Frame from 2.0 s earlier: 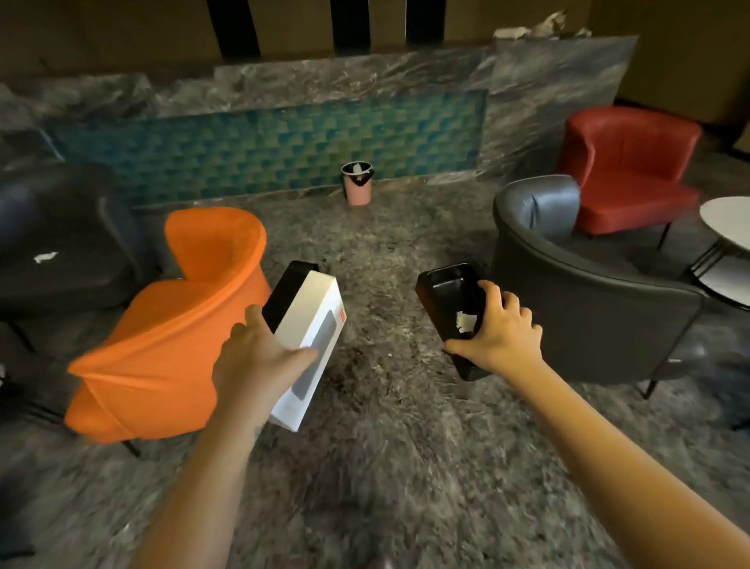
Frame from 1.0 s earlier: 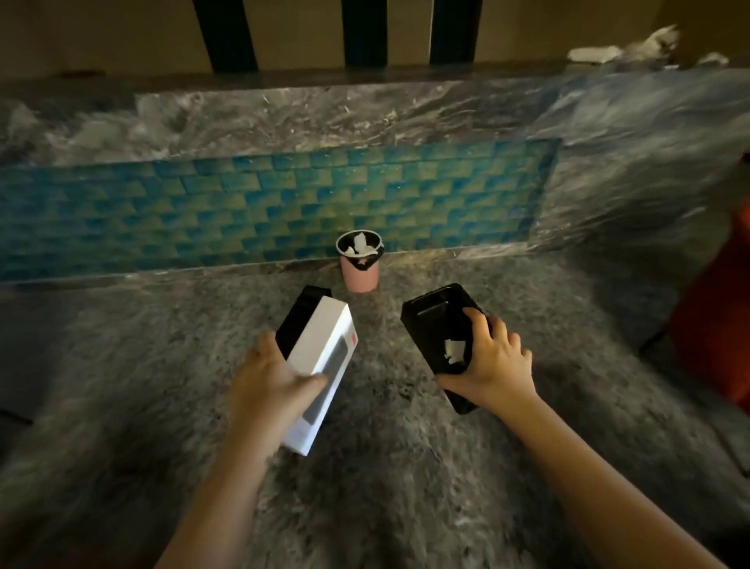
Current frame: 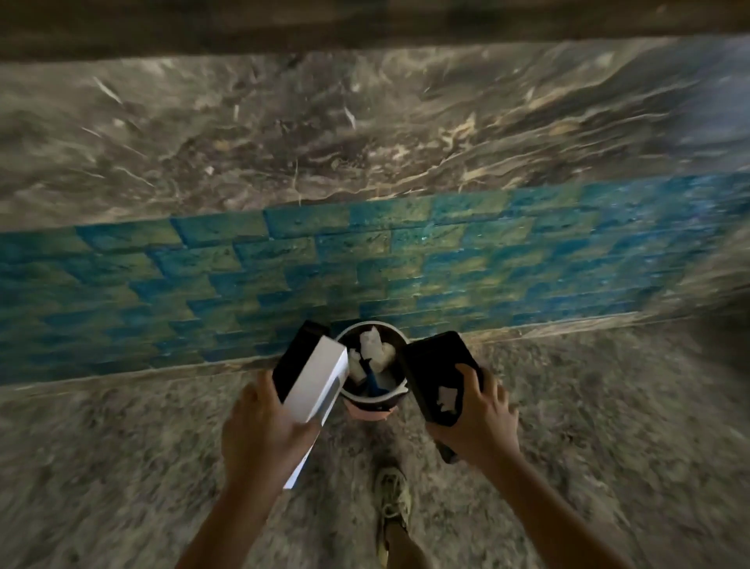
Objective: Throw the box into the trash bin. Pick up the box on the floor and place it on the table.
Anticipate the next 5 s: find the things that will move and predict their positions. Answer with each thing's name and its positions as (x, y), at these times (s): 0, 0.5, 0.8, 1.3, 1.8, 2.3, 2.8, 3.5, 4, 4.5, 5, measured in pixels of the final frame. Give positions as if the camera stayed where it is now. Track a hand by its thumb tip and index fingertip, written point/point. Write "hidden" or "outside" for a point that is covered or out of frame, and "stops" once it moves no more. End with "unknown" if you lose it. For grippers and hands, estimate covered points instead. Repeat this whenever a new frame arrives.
black plastic tray: (442, 385) (382, 338) (377, 356) hidden hidden hidden hidden hidden hidden hidden hidden
long white box with black insert: (311, 381) (339, 321) (349, 334) (375, 346) (364, 324) hidden hidden hidden hidden hidden hidden
white paper scrap: (446, 399) (386, 346) (374, 357) hidden hidden hidden hidden hidden hidden hidden hidden
left hand: (326, 398)/(274, 372) (349, 335)/(320, 325) (359, 342)/(332, 340) (377, 355)/(350, 336) (345, 306)/(336, 298) (156, 277)/(125, 270) unknown
right hand: (423, 412)/(460, 358) (374, 356)/(393, 330) (369, 358)/(390, 340) (370, 337)/(396, 329) (351, 310)/(355, 301) (177, 266)/(173, 258) unknown

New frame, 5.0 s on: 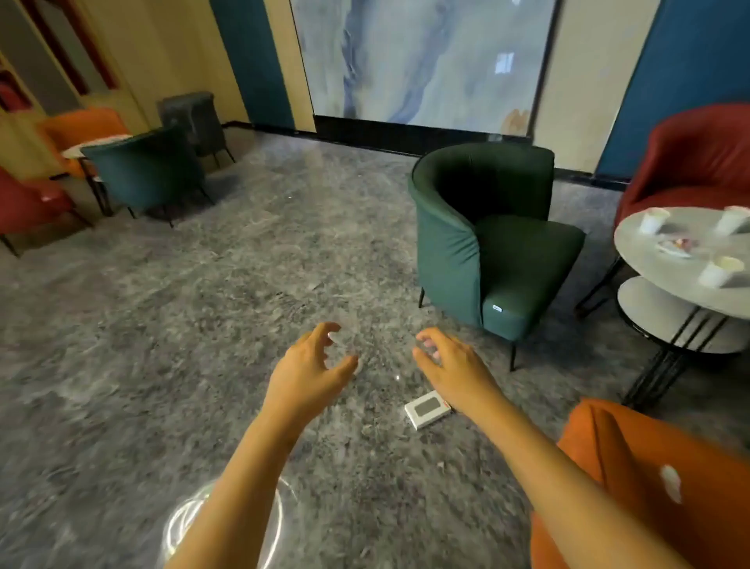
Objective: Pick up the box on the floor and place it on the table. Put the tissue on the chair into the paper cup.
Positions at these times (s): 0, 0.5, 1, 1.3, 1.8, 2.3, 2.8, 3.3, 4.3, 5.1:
small white product box: (427, 408) (427, 408) (427, 408) (429, 405) (434, 391) (455, 279) (494, 166) (665, 161) outside outside
left hand: (358, 353)/(341, 325) (408, 250)/(405, 241) (426, 346)/(428, 338) (422, 395)/(423, 385) (433, 378)/(431, 377) (456, 268)/(454, 269) (501, 152)/(492, 157) (686, 143)/(680, 146) outside outside
right hand: (413, 348)/(416, 338) (436, 271)/(446, 267) (436, 349)/(450, 347) (428, 402)/(450, 406) (437, 384)/(457, 391) (479, 296)/(490, 290) (545, 211)/(558, 209) (718, 220)/(743, 224) outside outside

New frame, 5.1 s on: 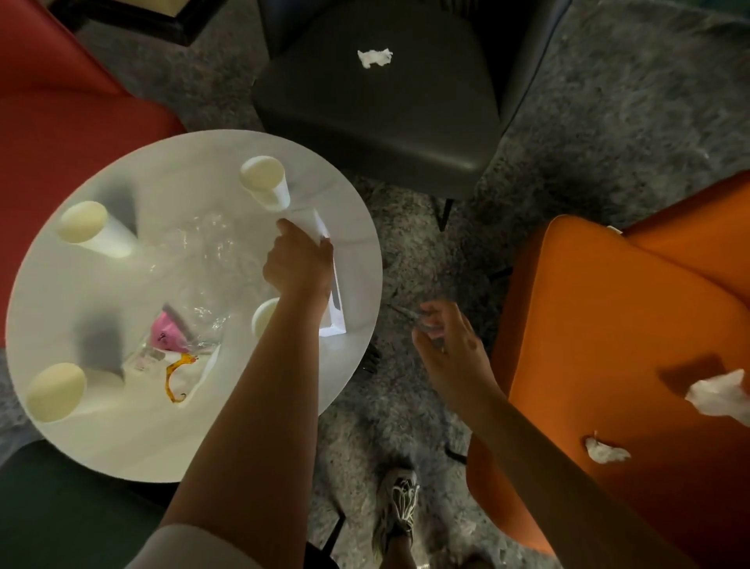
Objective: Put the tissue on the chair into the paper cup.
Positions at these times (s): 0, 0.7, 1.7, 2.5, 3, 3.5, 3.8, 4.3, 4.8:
small crumpled tissue: (606, 451) hidden (672, 428) hidden hidden hidden hidden hidden hidden
large white tissue: (720, 397) (720, 397) (720, 397) (700, 350) (687, 334) (388, 400) (206, 442) (265, 351) (230, 342)
white paper cup: (267, 319) (267, 319) (267, 319) (267, 319) (267, 319) (267, 319) (267, 319) (267, 319) (277, 336)
left hand: (323, 233)/(282, 226) (638, 295)/(614, 250) (683, 404)/(686, 386) (725, 350)/(722, 333) (676, 339)/(702, 297) (399, 391)/(389, 366) (207, 432)/(181, 432) (272, 369)/(232, 317) (304, 354)/(266, 302)
right hand: (414, 323)/(419, 300) (662, 382)/(677, 364) (660, 424)/(663, 416) (688, 343)/(706, 347) (688, 318)/(706, 330) (390, 359)/(379, 366) (194, 417)/(186, 395) (273, 330)/(264, 320) (282, 367)/(281, 345)

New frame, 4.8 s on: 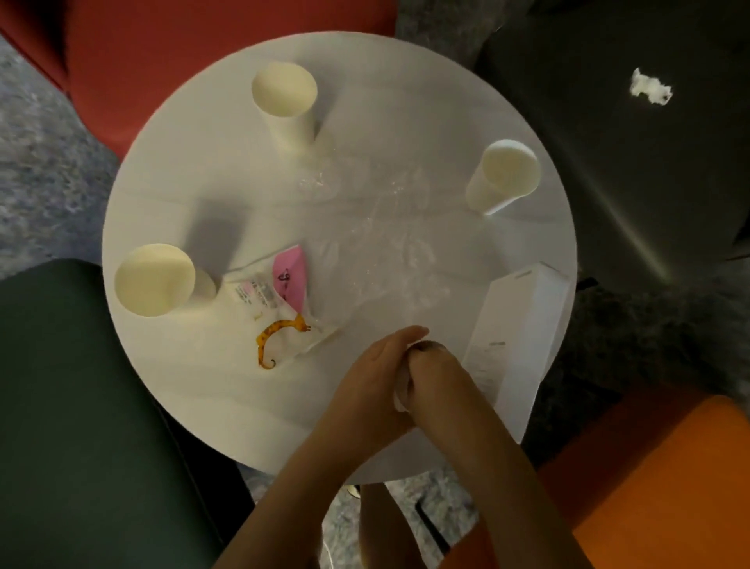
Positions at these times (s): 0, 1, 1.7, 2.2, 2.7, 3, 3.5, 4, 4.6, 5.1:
large white tissue: (377, 367) (306, 276) hidden hidden hidden hidden hidden hidden hidden hidden
white paper cup: (416, 373) (313, 280) (301, 282) (295, 261) (367, 286) (363, 280) (361, 272) (369, 277) (338, 178) (342, 229)
white paper cup: (504, 176) (504, 176) (504, 176) (504, 176) (504, 176) (504, 176) (504, 176) (504, 176) (383, 243) (361, 259)
clear plastic wrap: (381, 235) (342, 224) (327, 209) (304, 233) (379, 265) (381, 267) (370, 263) (372, 272) (340, 167) (346, 221)
left hand: (436, 418)/(438, 334) (342, 303)/(301, 243) (343, 296)/(324, 239) (328, 288)/(301, 248) (395, 321)/(361, 243) (382, 305)/(363, 268) (368, 320)/(361, 299) (376, 317)/(357, 306) (356, 211)/(340, 208) (355, 240)/(364, 262)
right hand: (391, 401)/(392, 363) (351, 247)/(359, 223) (293, 257)/(294, 262) (296, 280)/(275, 197) (377, 270)/(385, 260) (361, 280)/(374, 241) (367, 270)/(369, 274) (469, 188)/(551, 142) (340, 263)/(393, 162) (316, 272)/(353, 169)

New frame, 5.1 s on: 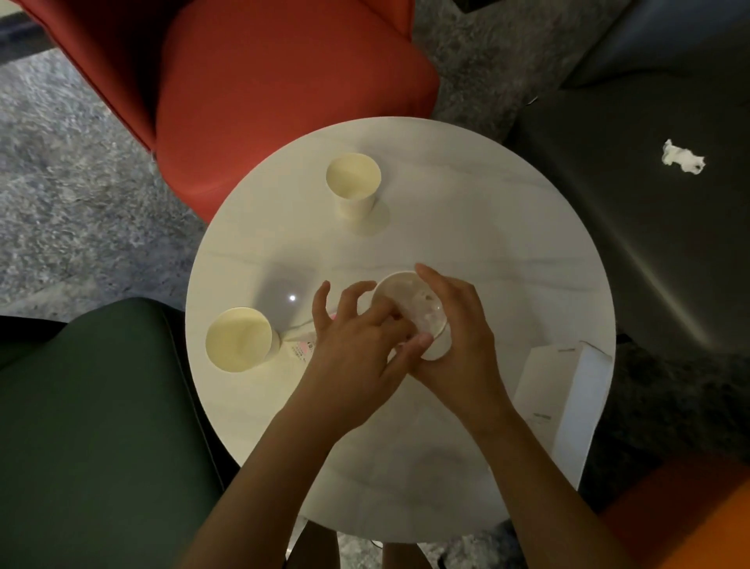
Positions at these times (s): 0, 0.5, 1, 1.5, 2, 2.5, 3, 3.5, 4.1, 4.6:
white paper cup: (408, 307) (400, 320) (419, 292) (401, 276) (314, 279) (211, 158) (295, 188) (228, 294) (274, 369) (353, 356)
white paper cup: (420, 331) (407, 340) (404, 309) (377, 289) (310, 299) (223, 177) (298, 202) (233, 304) (278, 379) (354, 369)
white paper cup: (241, 339) (241, 339) (275, 313) (349, 318) (304, 312) (228, 187) (296, 208) (233, 313) (278, 388) (353, 384)
white paper cup: (353, 184) (353, 184) (353, 184) (353, 184) (353, 184) (344, 178) (301, 221) (237, 320) (281, 395) (354, 396)
clear plastic wrap: (412, 303) (399, 313) (420, 284) (405, 271) (314, 270) (193, 139) (286, 176) (222, 285) (271, 362) (344, 328)
pink and white snack wrapper: (304, 347) (304, 347) (304, 347) (304, 347) (304, 347) (304, 347) (304, 347) (304, 347) (368, 356) (378, 353)
left hand: (426, 326)/(423, 335) (274, 340)/(266, 296) (299, 342)/(255, 279) (393, 340)/(345, 257) (339, 315)/(305, 255) (250, 188)/(208, 164) (317, 226)/(288, 181) (265, 314)/(227, 289) (303, 395)/(271, 365) (380, 406)/(318, 309)
right hand: (381, 343)/(422, 261) (381, 352)/(409, 284) (382, 322)/(436, 258) (364, 309)/(417, 236) (309, 263)/(356, 208) (320, 201)/(362, 170) (274, 234)/(317, 182) (320, 359)/(369, 318) (368, 351)/(382, 339) (370, 348)/(365, 320)

